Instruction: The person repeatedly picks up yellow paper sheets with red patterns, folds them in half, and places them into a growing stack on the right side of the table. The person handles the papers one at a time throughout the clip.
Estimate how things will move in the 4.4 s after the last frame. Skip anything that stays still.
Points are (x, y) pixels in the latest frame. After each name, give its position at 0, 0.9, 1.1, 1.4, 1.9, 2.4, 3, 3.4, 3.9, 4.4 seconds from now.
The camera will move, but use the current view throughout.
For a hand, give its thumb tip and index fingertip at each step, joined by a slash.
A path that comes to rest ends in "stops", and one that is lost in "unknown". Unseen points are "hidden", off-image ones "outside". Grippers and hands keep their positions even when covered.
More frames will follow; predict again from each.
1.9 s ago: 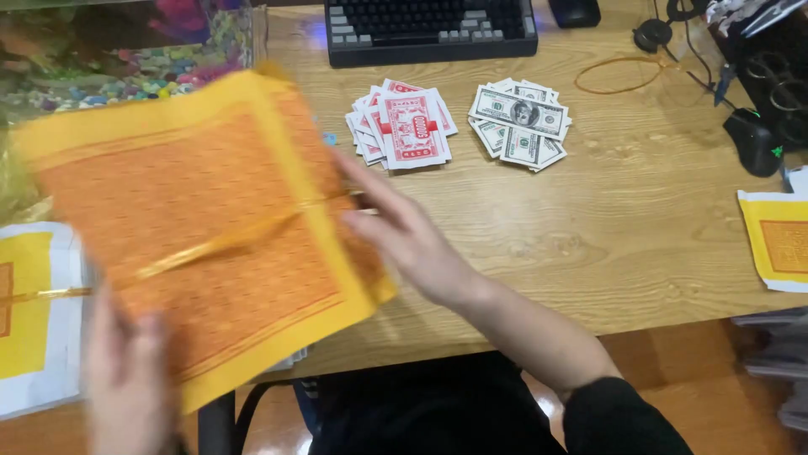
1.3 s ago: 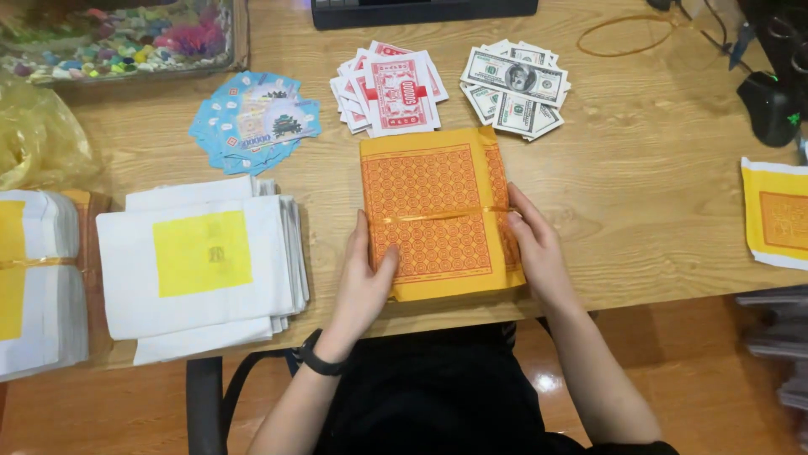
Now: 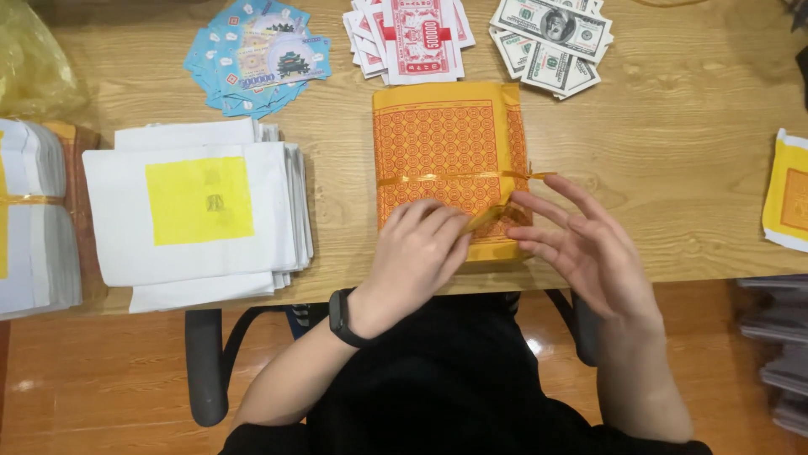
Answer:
sheaf of yellow red-patterned paper: (444, 174) (453, 199) (463, 225) (479, 283) (486, 187) (430, 162) (414, 190) (410, 169) (447, 188) (417, 198)
left hand: (469, 239)/(469, 224) (414, 185)/(413, 190) (407, 183)/(410, 186) (405, 183)/(407, 192) (447, 223)/(446, 202) (477, 235)/(419, 125) (452, 196)/(392, 78) (455, 182)/(410, 62) (451, 174)/(466, 105) (425, 194)/(426, 124)
right hand: (573, 227)/(549, 181) (518, 267)/(494, 258) (528, 286)/(503, 279) (575, 353)/(526, 337) (545, 97)/(547, 82) (443, 191)/(456, 154) (460, 173)/(463, 154) (455, 159)/(458, 109) (470, 173)/(467, 133) (458, 166)/(463, 142)

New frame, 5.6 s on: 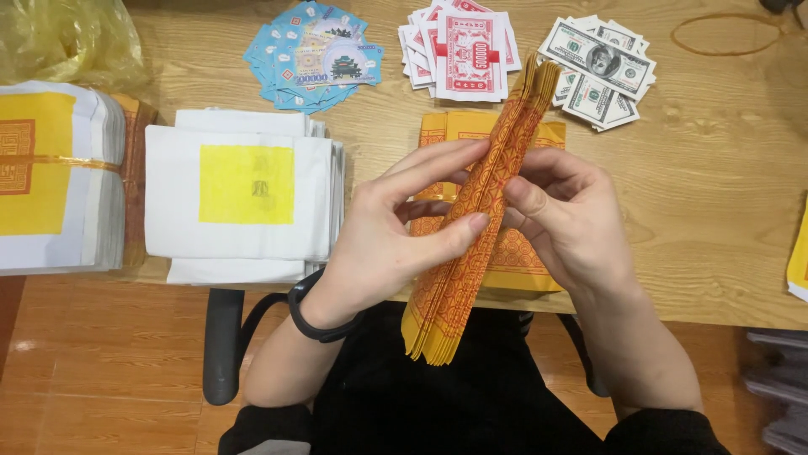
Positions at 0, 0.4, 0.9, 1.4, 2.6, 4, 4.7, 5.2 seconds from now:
sheaf of yellow red-patterned paper: (473, 209) (489, 210) (796, 215) (677, 231) stops
sheaf of yellow red-patterned paper: hidden (513, 217) outside (795, 332) (682, 229) (682, 218) stops
sheaf of yellow red-patterned paper: hidden hidden hidden hidden hidden (505, 199) (498, 225) (471, 255)
left hand: (478, 219)/(487, 149) (502, 220)/(510, 136) (754, 188)/outside outside (653, 224)/(636, 164) (426, 256)/(430, 230) (450, 245)/(449, 238) (410, 273)/(408, 231)
right hand: (512, 187)/(510, 163) (527, 183)/(536, 174) outside outside (750, 227)/(760, 222) (488, 297)/(498, 251) (489, 305)/(484, 297) (549, 281)/(549, 293)

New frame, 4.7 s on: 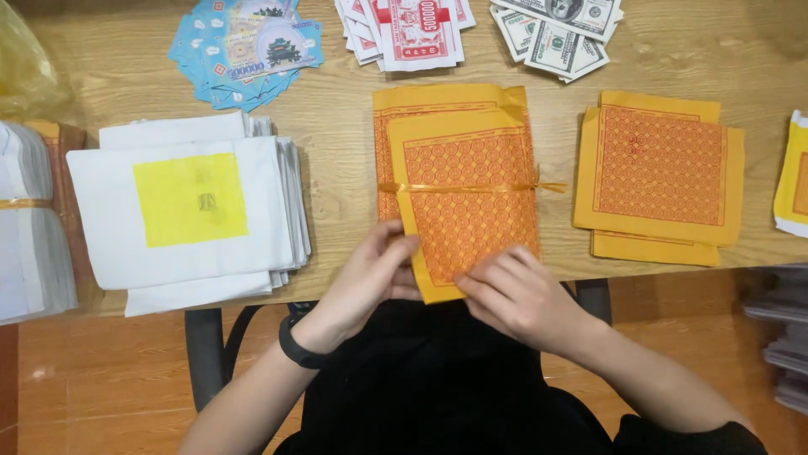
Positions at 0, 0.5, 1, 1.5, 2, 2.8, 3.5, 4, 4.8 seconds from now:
sheaf of yellow red-patterned paper: (465, 205) (443, 239) (414, 298) (469, 257) (485, 221) (467, 212) (461, 215) (467, 214) (469, 214)
left hand: (416, 235)/(418, 224) (381, 268)/(374, 222) (340, 286)/(360, 245) (385, 243)/(395, 182) (471, 253)/(459, 193) (446, 252)/(450, 215) (435, 247)/(461, 210) (461, 264)/(466, 214) (465, 264)/(471, 211)
right hand: (464, 293)/(458, 285) (528, 254)/(530, 265) (522, 170)/(530, 164) (567, 247)/(529, 219) (494, 228)/(491, 184) (472, 224)/(476, 168) stops

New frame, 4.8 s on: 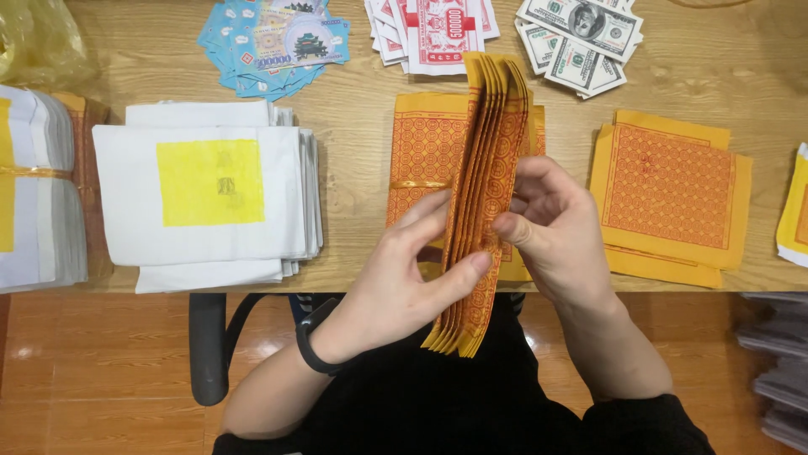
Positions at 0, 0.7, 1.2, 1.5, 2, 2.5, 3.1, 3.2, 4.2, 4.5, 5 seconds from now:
sheaf of yellow red-patterned paper: (495, 209) (667, 193) (680, 205) (683, 205) (708, 173) hidden hidden hidden hidden hidden hidden
sheaf of yellow red-patterned paper: (470, 205) (429, 162) (455, 191) (476, 193) (664, 249) (686, 202) (677, 202) (680, 195) (714, 178) stops
left hand: (486, 257)/(494, 208) (377, 172)/(375, 122) (398, 179)/(404, 125) (420, 181)/(427, 131) (634, 218)/(646, 188) (655, 138)/(649, 141) (629, 143)/(631, 135) (631, 142)/(627, 121) (507, 223)/(505, 214) (471, 286)/(487, 247) (475, 264)/(473, 256)
right hand: (496, 225)/(501, 173) (767, 191)/(784, 158) (738, 202)/(747, 186) (739, 200)/(754, 186) (755, 246)/(774, 228) (764, 231)/(777, 222) (762, 226)/(771, 211) (769, 210)/outside (626, 204)/(608, 198) (568, 248)/(545, 219) (550, 250)/(560, 201)

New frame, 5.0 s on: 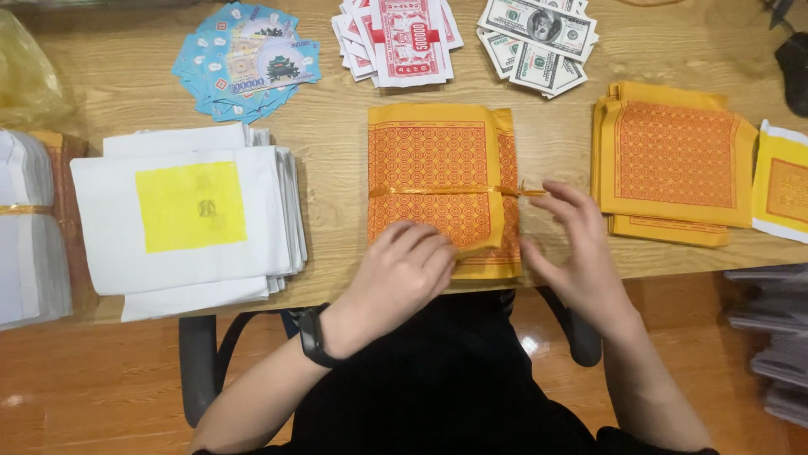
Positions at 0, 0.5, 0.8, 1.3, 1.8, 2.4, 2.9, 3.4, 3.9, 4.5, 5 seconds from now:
sheaf of yellow red-patterned paper: (434, 183) (463, 292) (453, 238) (439, 238) (440, 243) (454, 258) (440, 263) (438, 280) (442, 288) (482, 278) (751, 158)
sheaf of yellow red-patterned paper: hidden hidden hidden hidden hidden hidden hidden (427, 236) (430, 236) (431, 240) (339, 229)
left hand: (452, 261)/(450, 254) (304, 329)/(409, 305) (416, 249)/(415, 209) (423, 224)/(420, 176) (436, 263)/(428, 209) (446, 265)/(435, 203) (440, 271)/(421, 204) (434, 272)/(421, 208) (435, 273)/(422, 209) (435, 262)/(425, 201) (294, 222)/(300, 184)
right hand: (525, 243)/(529, 194) (534, 305)/(512, 275) (507, 179)/(510, 160) (437, 270)/(447, 216) (448, 252)/(453, 209) (456, 234)/(450, 194) (452, 232)/(461, 187) (450, 239)/(453, 191) (454, 243)/(454, 191) (448, 250)/(458, 230) (773, 143)/(778, 122)

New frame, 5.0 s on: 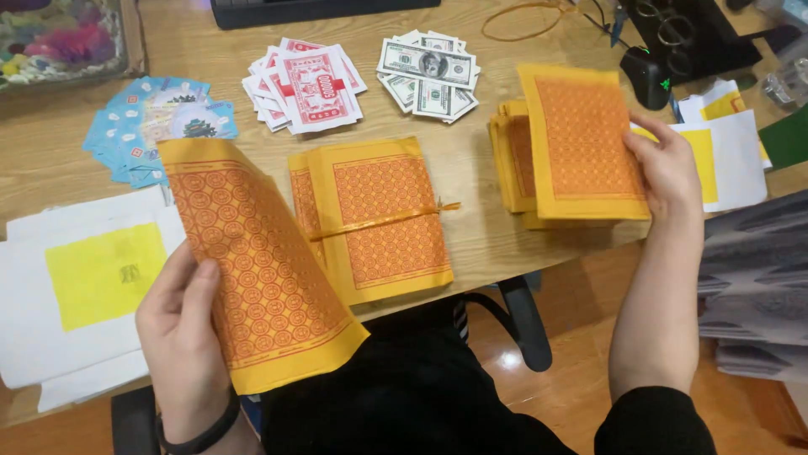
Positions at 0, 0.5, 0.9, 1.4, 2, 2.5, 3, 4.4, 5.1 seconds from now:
sheaf of yellow red-patterned paper: (583, 143) (563, 160) (563, 135) (563, 135) hidden hidden hidden hidden hidden
sheaf of yellow red-patterned paper: (259, 265) (302, 259) (380, 306) (535, 205) (571, 165) (561, 164) stops
sheaf of yellow red-patterned paper: hidden hidden hidden hidden hidden (376, 219) (376, 219) (372, 228) (371, 239)
left hand: (211, 266)/(214, 230) (255, 260)/(263, 228) (363, 300)/(379, 267) (374, 257)/(382, 201) (336, 270)/(358, 231) (359, 264)/(373, 247) (333, 305)/(326, 260) (307, 287)/(337, 276) (307, 261)/(342, 262)
right hand: (624, 133)/(624, 116) (601, 153)/(603, 137) (580, 154)/(572, 129) (596, 192)/(611, 205) (610, 168)/(613, 166) (553, 177)/(546, 167) (425, 283)/(418, 251) (398, 261)/(403, 253) (404, 307)/(399, 297)

